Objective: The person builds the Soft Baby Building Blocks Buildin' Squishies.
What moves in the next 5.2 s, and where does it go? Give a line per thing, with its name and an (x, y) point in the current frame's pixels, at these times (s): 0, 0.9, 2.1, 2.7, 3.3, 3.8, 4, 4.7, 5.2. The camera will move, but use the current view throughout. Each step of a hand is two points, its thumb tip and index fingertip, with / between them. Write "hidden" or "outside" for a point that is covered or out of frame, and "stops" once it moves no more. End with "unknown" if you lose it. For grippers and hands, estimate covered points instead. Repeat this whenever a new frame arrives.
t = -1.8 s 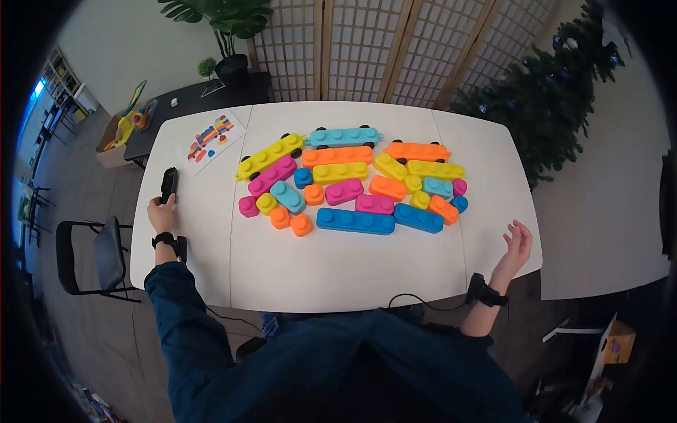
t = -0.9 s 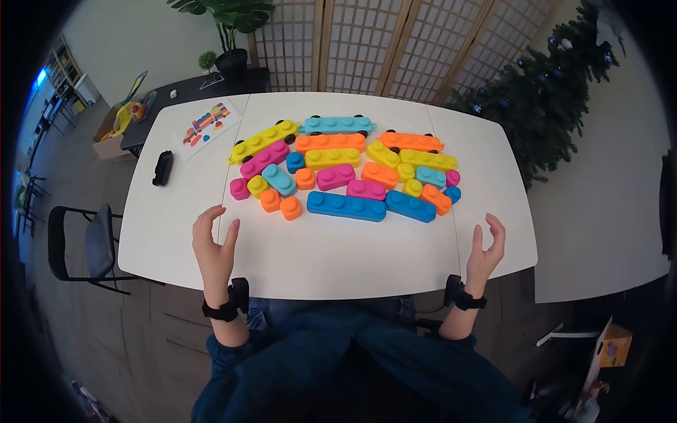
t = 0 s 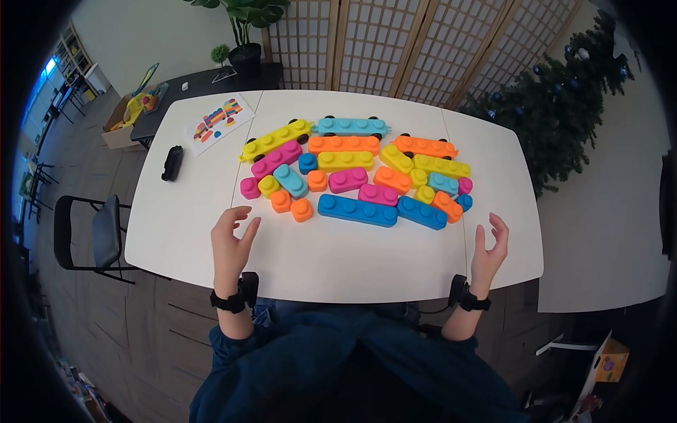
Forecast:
yellow wheeled base block: (276, 140) (276, 140) (280, 136) (277, 121) (363, 238) (366, 242) (363, 241) (364, 227) (363, 229)
left hand: (257, 217)/(248, 207) (255, 217)/(248, 208) (263, 148)/(264, 127) (260, 141)/(258, 119) (339, 245)/(351, 220) (345, 254)/(352, 227) (332, 253)/(336, 224) (330, 237)/(332, 210) (250, 192)/(246, 170)

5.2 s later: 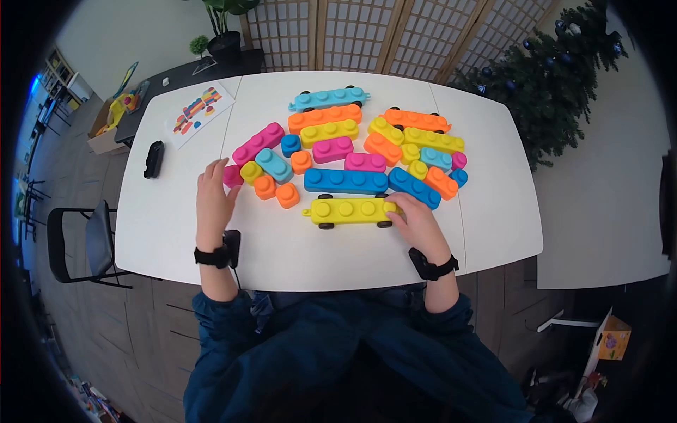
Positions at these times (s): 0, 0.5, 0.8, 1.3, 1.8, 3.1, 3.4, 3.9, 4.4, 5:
yellow wheeled base block: (353, 210) (353, 213) (353, 213) (353, 213) (352, 213) (355, 221) (351, 223) (349, 223) stops
pink one-stud block: (233, 176) (258, 187) (319, 208) (321, 211) (321, 207) (324, 208) (320, 208) (318, 209) (315, 209) (311, 207)
pink three-stud block: (258, 143) (258, 143) (258, 143) (258, 143) (261, 143) (367, 204) (364, 209) (361, 210) stops
left hand: (232, 180)/(226, 157) (263, 193)/(255, 173) (322, 221)/(323, 194) (324, 223)/(327, 196) (258, 160)/(250, 141) (341, 213)/(341, 186) (322, 218)/(320, 195) (317, 218)/(319, 197) (317, 217)/(316, 197) (248, 180)/(245, 156)
right hand: (388, 211)/(389, 199) (389, 216)/(389, 203) (388, 215)/(389, 202) (387, 215)/(387, 202) (387, 215)/(386, 201) (379, 218)/(378, 188) (377, 222)/(374, 195) (372, 222)/(369, 196) (383, 214)/(384, 196) (380, 215)/(379, 197)

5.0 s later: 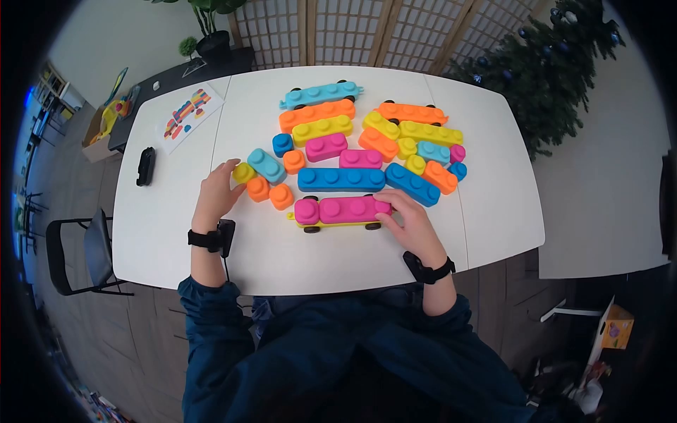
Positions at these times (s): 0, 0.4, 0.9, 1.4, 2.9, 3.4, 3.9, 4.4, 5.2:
pink three-stud block: (354, 209) (350, 210) (353, 211) (350, 212) (345, 219) stops
yellow one-stud block: (243, 173) (273, 179) (326, 207) (325, 208) (325, 208) (324, 207) (326, 206) (326, 203) (317, 205)
light blue two-stud block: (266, 165) (266, 165) (266, 165) (266, 165) (304, 158) (372, 188) (366, 202) stops
left hand: (241, 183)/(236, 158) (269, 196)/(271, 160) (318, 222)/(327, 191) (330, 222)/(328, 194) (287, 162)/(278, 144) (338, 209)/(333, 172) (322, 218)/(326, 192) (326, 215)/(328, 190) (257, 198)/(255, 173)
right hand: (377, 214)/(376, 195) (374, 214)/(373, 196) (372, 215)/(372, 197) (370, 213)/(370, 196) (375, 205)/(384, 166) (381, 204)/(389, 171) (376, 217)/(378, 191) (378, 218)/(380, 197) (375, 212)/(379, 190)

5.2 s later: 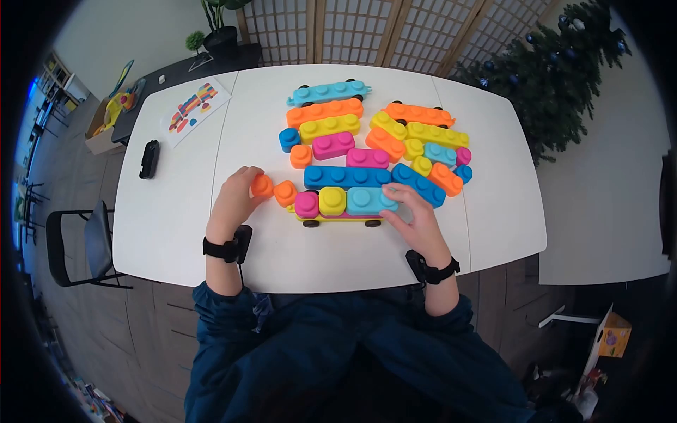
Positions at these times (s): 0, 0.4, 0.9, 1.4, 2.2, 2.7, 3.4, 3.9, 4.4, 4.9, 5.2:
yellow wheeled base block: (342, 219) (340, 220) (344, 220) (334, 219) (333, 219) (350, 221) (344, 219) (339, 221) (337, 219) (330, 219) (269, 166)
pink three-stud block: (354, 216) (354, 216) (354, 216) (354, 216) (354, 216) (354, 216) (354, 216) (354, 216) (347, 218) (330, 217) (268, 158)
yellow one-stud block: (332, 200) (332, 200) (332, 200) (332, 200) (332, 200) (332, 200) (332, 200) (332, 200) (320, 203) (299, 204) (228, 165)
light blue two-stud block: (371, 200) (366, 201) (372, 202) (371, 203) (371, 202) (362, 213) (362, 213) (362, 213) (362, 211) (345, 208) (273, 143)
orange one-stud block: (261, 186) (340, 188) (353, 196) (351, 195) (351, 195) (351, 195) (351, 195) (351, 196) (351, 194) (328, 191) (242, 139)
orange one-stud block: (285, 192) (285, 192) (285, 192) (288, 179) (292, 164) (378, 187) (381, 195) (380, 197) (380, 195) (360, 187) (267, 117)
left hand: (262, 194)/(261, 169) (337, 200)/(345, 166) (355, 210)/(358, 179) (318, 204)/(322, 160) (292, 178)/(292, 145) (364, 206)/(367, 169) (346, 210)/(351, 178) (332, 217)/(327, 164) (310, 217)/(313, 190) (306, 222)/(306, 184) (251, 178)/(233, 148)
right hand: (381, 212)/(386, 190) (375, 213)/(378, 191) (375, 212)/(379, 189) (375, 212)/(377, 189) (374, 213)/(379, 186) (372, 202)/(381, 165) (377, 211)/(381, 189) (378, 212)/(386, 179) (369, 221)/(372, 193) (362, 213)/(365, 185) (366, 200)/(371, 169)

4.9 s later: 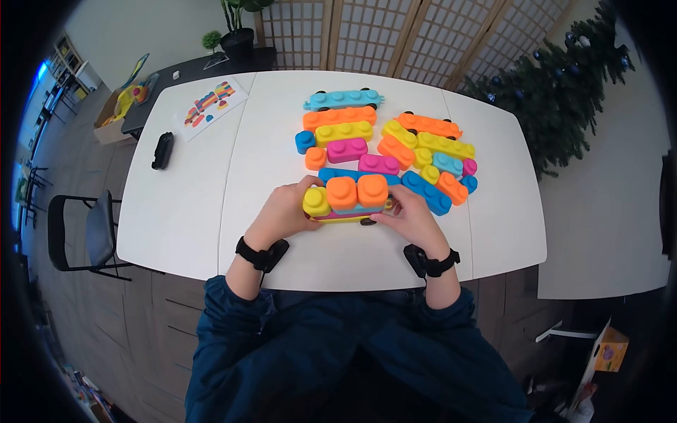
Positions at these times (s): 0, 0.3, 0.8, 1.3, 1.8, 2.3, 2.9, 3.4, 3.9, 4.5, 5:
yellow wheeled base block: (342, 219) (286, 164) (272, 138) stops
pink three-stud block: (345, 216) (288, 155) (274, 127) (281, 125) stops
yellow one-stud block: (316, 201) (248, 160) (249, 129) stops
light blue two-stud block: (357, 210) (291, 143) (276, 116) stops
orange one-stud block: (342, 192) (261, 137) (260, 106) (266, 105) stops
orange one-stud block: (372, 190) (288, 117) (278, 94) (285, 93) stops
light blue wheeled base block: (343, 99) (343, 99) (343, 99) (343, 99) (344, 98) (337, 101) (379, 122) (368, 209) stops
left hand: (318, 221)/(320, 185) (267, 175)/(253, 144) (259, 148)/(245, 127) (267, 129)/(236, 93) (282, 177)/(277, 165) (271, 184)/(268, 172) (288, 185)/(281, 167) (335, 226)/(340, 193) stops
right hand: (373, 216)/(377, 189) (378, 202)/(384, 173) (389, 211)/(391, 189) (411, 198)/(414, 176) (367, 99)/(366, 88) (357, 106)/(346, 91) (405, 142)/(403, 110) (385, 222)/(379, 195) (381, 224)/(378, 201) (377, 111)/(375, 100) (373, 111)/(374, 102)

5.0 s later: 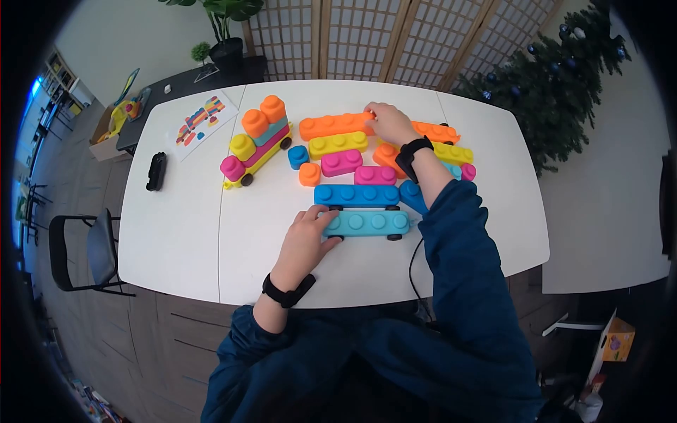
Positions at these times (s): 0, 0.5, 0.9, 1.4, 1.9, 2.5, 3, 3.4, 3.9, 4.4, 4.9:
light blue wheeled base block: (365, 222) (366, 224) (364, 236) stops
orange four-stud block: (337, 125) (379, 153) (368, 213) (368, 220) (364, 219) stops
dark blue one-stud block: (298, 157) (298, 157) (298, 157) (298, 157) (298, 157) (298, 157) (295, 153) (319, 207) (323, 214) stops
left hand: (335, 238)/(337, 211) (335, 234)/(331, 197) (330, 216)/(330, 191) (335, 226)/(332, 205) (330, 225)/(327, 203) (300, 189)/(301, 173) (298, 154)/(291, 139) (315, 208)/(315, 186) (325, 222)/(323, 199) stops
right hand: (366, 120)/(366, 110) (417, 163)/(421, 150) (406, 217)/(409, 201) (404, 225)/(406, 207) (398, 226)/(401, 206) stops

